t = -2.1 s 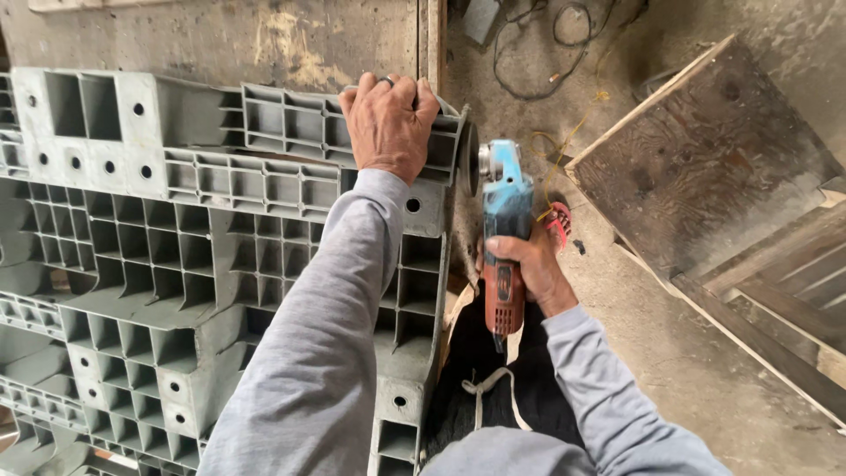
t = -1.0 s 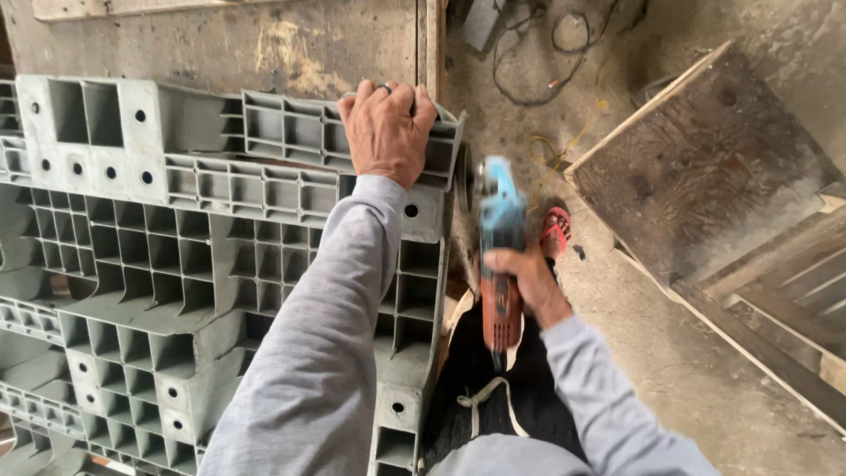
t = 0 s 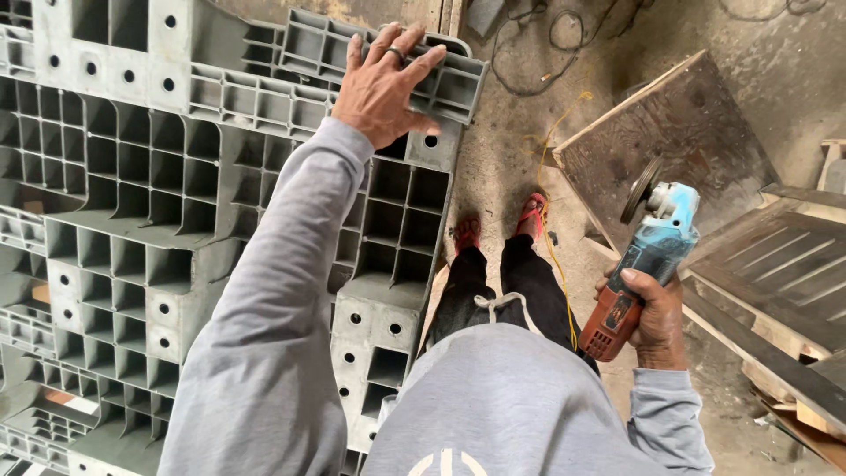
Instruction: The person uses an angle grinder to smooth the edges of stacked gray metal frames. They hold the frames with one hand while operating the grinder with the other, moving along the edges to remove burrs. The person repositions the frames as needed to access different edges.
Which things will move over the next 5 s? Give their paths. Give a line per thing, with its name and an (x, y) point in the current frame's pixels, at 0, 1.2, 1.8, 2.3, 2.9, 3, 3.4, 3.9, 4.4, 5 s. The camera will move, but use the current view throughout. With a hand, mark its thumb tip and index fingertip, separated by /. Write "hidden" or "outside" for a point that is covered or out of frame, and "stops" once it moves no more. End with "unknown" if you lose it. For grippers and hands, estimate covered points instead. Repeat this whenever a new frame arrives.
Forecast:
blue and orange angle grinder: (642, 270) (564, 200) (543, 201) (653, 162) (642, 118) (641, 103) (626, 92) (630, 92) (633, 100) (613, 114)
small gray ribbed frame piece: (382, 66) (393, 40) (387, 59) (354, 79) (343, 133) (338, 142) (341, 150) (352, 158) (354, 154) (334, 126)
left hand: (439, 132)/(440, 51) (445, 69)/(455, 4) (451, 97)/(439, 14) (369, 37)/(277, 55) (354, 112)/(287, 107) (344, 125)/(284, 115) (360, 153)/(333, 144) (324, 147)/(298, 133) (331, 145)/(305, 134) (313, 99)/(264, 111)
right hand: (628, 274)/(626, 256) (559, 201)/(545, 199) (539, 192)/(527, 200) (651, 161)/(627, 164) (639, 126)/(617, 126) (639, 116)/(615, 119) (626, 111)/(607, 107) (627, 115)/(610, 104) (628, 116)/(608, 111) (604, 131)/(589, 117)

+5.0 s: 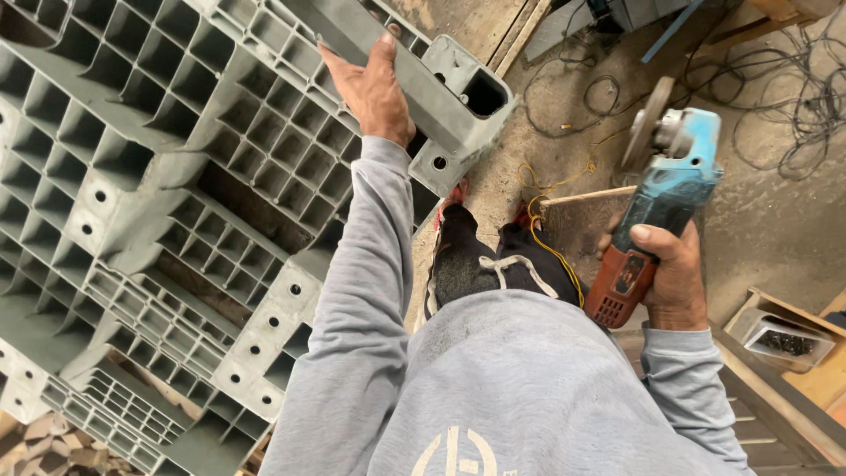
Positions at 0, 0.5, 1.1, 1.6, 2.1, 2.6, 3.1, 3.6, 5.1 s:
blue and orange angle grinder: (654, 218) (626, 209) (583, 197) (554, 194) (540, 208) (546, 194) (546, 193) (537, 210) (541, 202)
small gray ribbed frame piece: (394, 77) (463, 46) (466, 31) stops
left hand: (390, 41)/(330, 20) outside outside outside outside stops
right hand: (641, 230)/(631, 207) (616, 216)/(606, 197) (577, 198)/(566, 185) (546, 198)/(532, 186) (535, 207)/(523, 189) (540, 199)/(527, 189) (541, 197)/(530, 187) (536, 203)/(518, 197) (531, 204)/(516, 198)

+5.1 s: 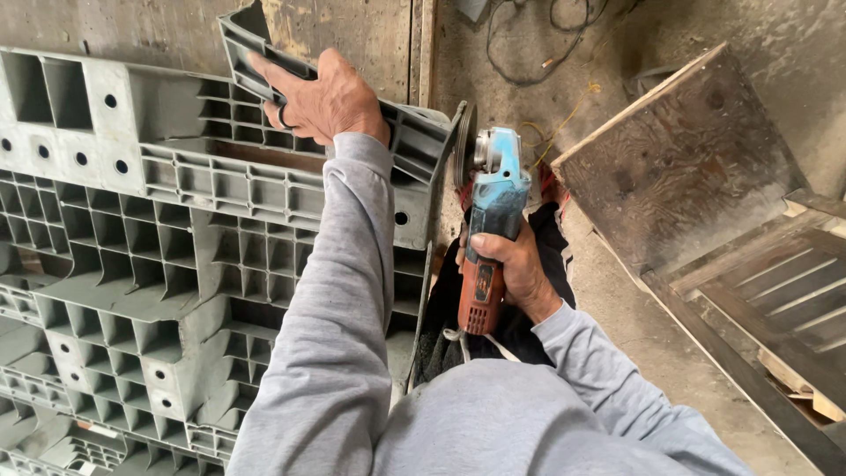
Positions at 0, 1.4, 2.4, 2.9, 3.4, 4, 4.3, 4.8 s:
blue and orange angle grinder: (492, 229) (489, 240) (507, 242) (490, 237) (481, 256) (481, 258) (486, 240) (482, 251)
right hand: (477, 244)/(471, 230) (481, 244)/(470, 234) (496, 249)/(492, 233) (475, 247)/(473, 228) (470, 259)/(470, 238) stops

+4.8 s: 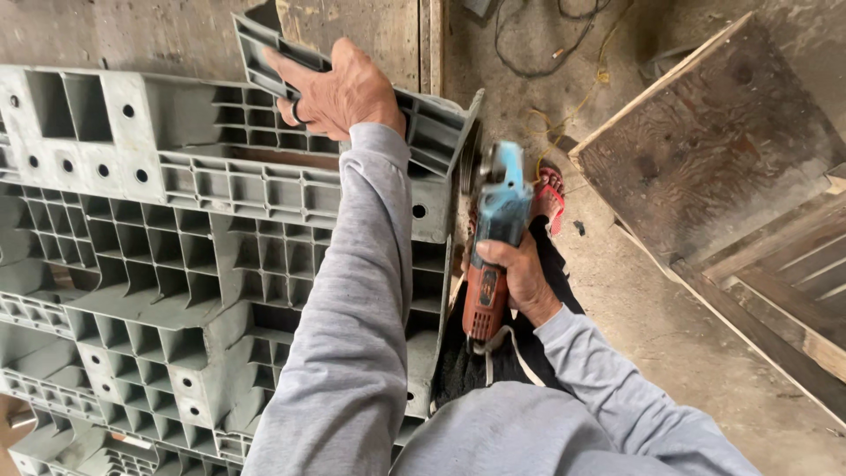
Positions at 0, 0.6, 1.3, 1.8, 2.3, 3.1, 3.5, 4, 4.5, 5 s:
blue and orange angle grinder: (496, 242) (517, 254) (596, 256) (545, 274) (518, 289) (505, 281) (513, 278) (514, 271) hidden hidden
small gray ribbed frame piece: (353, 100) (344, 103) (339, 197) (429, 195) (443, 228) (463, 236) (477, 238) (484, 237) (489, 241) (486, 249)
left hand: (341, 50)/(256, 49) (333, 56)/(246, 41) (377, 200)/(362, 161) (410, 202)/(387, 152) (418, 235)/(389, 166) (440, 235)/(399, 176) (449, 236)/(409, 175) (457, 236)/(416, 169) (463, 239)/(416, 171) (459, 244)/(416, 176)
right hand: (484, 249)/(481, 232) (513, 256)/(511, 232) (573, 285)/(590, 242) (528, 314)/(552, 256) (508, 321)/(533, 261) (511, 310)/(529, 280) (513, 309)/(537, 288) (521, 301)/(544, 272) (513, 292)/(523, 260) (524, 274)/(541, 256)

